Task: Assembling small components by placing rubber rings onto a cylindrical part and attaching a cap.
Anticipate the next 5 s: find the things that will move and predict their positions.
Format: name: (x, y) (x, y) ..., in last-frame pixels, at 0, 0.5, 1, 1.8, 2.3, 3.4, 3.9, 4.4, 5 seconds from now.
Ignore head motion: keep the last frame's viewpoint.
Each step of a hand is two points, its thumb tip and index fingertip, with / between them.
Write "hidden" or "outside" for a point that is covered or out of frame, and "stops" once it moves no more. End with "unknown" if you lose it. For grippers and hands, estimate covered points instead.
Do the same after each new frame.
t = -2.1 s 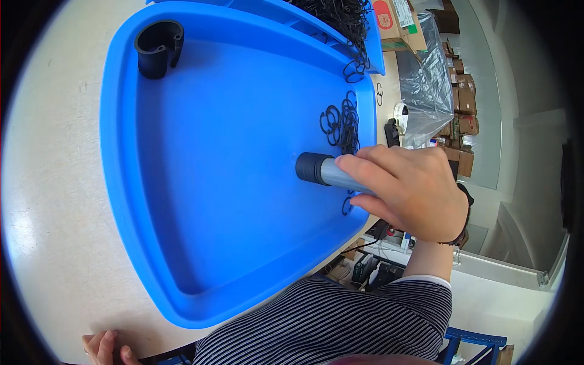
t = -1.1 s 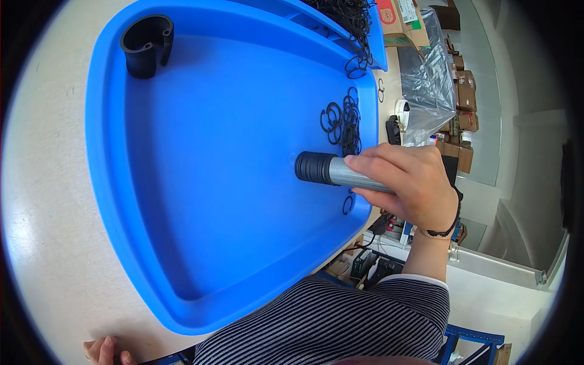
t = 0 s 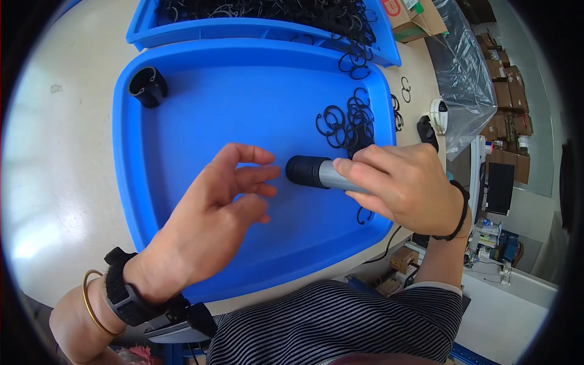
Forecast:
left hand: (259, 203)/(271, 159) (263, 196)/(272, 156) (267, 198)/(277, 157) (262, 197)/(283, 161) (258, 196)/(284, 166) (281, 157)/(285, 146) (283, 155)/(286, 142) (286, 160)/(286, 145) (287, 161)/(287, 145)

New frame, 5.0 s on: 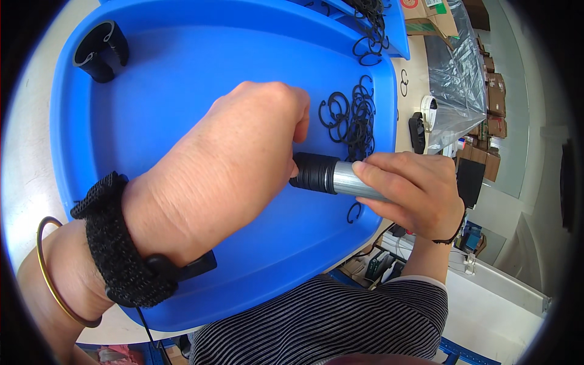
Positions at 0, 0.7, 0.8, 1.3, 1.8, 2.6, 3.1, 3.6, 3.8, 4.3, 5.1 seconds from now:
left hand: (280, 157)/(282, 137) (279, 157)/(281, 138) (280, 157)/(281, 138) (281, 158)/(281, 138) (282, 159)/(281, 137) (287, 161)/(284, 137) (290, 161)/(284, 135) (292, 161)/(285, 136) (292, 161)/(286, 136) (293, 162)/(285, 137) (297, 162)/(284, 137)

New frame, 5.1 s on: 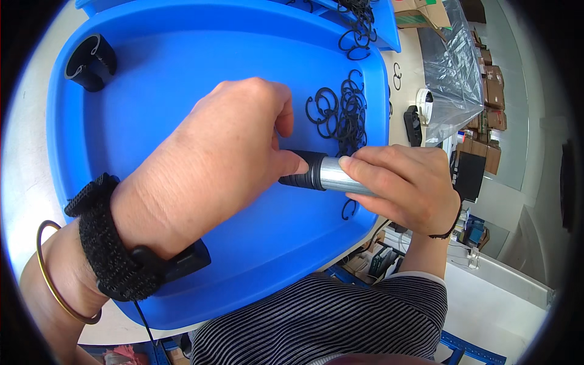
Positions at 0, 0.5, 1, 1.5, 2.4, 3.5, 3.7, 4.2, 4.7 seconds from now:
silver metal cylinder: (341, 175) (340, 175) (340, 175) (328, 173) (327, 173) (340, 184) (343, 186) (334, 166) (415, 225)
stack of black rings: (305, 171) (305, 170) (305, 171) (297, 168) (297, 160) (326, 196) (336, 197) (373, 209) (373, 209)
left hand: (285, 160)/(270, 135) (289, 163)/(271, 137) (292, 164)/(271, 136) (283, 162)/(270, 132) (291, 184)/(302, 141) (275, 181)/(290, 124) (276, 179)/(296, 126) (310, 187)/(348, 128) (365, 242)/(485, 178)
right hand: (354, 200)/(348, 164) (353, 200)/(349, 164) (353, 201)/(347, 163) (357, 188)/(353, 172) (356, 175)/(355, 149) (336, 184)/(338, 141) (346, 202)/(350, 145) (486, 193)/(435, 136) (450, 236)/(433, 210)

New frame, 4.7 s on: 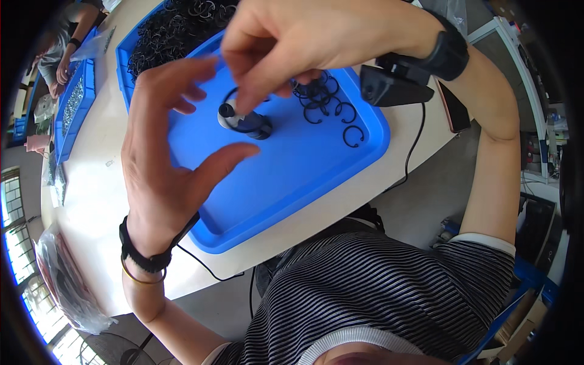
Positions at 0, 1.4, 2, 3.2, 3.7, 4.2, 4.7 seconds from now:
silver metal cylinder: (243, 121) (232, 130) (152, 108) (134, 122) (130, 122) stops
stack of black rings: (262, 128) (236, 136) (160, 122) (146, 132) (144, 132) (143, 132) (156, 123)
black retaining ring: (244, 110) (315, 158) stops
left hand: (234, 149)/(208, 68) (171, 224)/(145, 189) (160, 228)/(141, 209) (167, 231)/(148, 212) (167, 230)/(148, 211) (145, 149)/(127, 128) (163, 126)/(148, 116)
right hand: (255, 109)/(276, 98) (246, 119)/(231, 119) (162, 105)/(145, 106) (148, 113)/(131, 121) (141, 114)/(128, 121) stops

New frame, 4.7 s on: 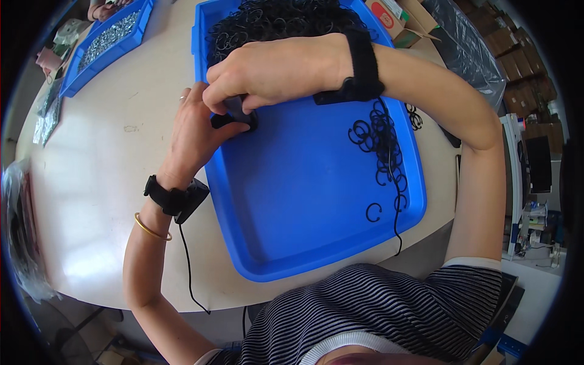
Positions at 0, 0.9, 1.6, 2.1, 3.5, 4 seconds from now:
silver metal cylinder: (237, 106) (313, 94) (368, 171) (373, 168) stops
stack of black rings: (245, 122) (246, 118) (262, 124) stops
left hand: (241, 127)/(228, 107) (238, 125)/(232, 101) (248, 172)/(246, 145) (210, 217)/(199, 193) (206, 239)/(192, 215) (204, 238)/(191, 211)
right hand: (246, 110)/(226, 108) (322, 82)/(294, 74) (362, 181)/(356, 160) (464, 166)/(469, 153) (443, 199)/(473, 187) (443, 197)/(472, 187)

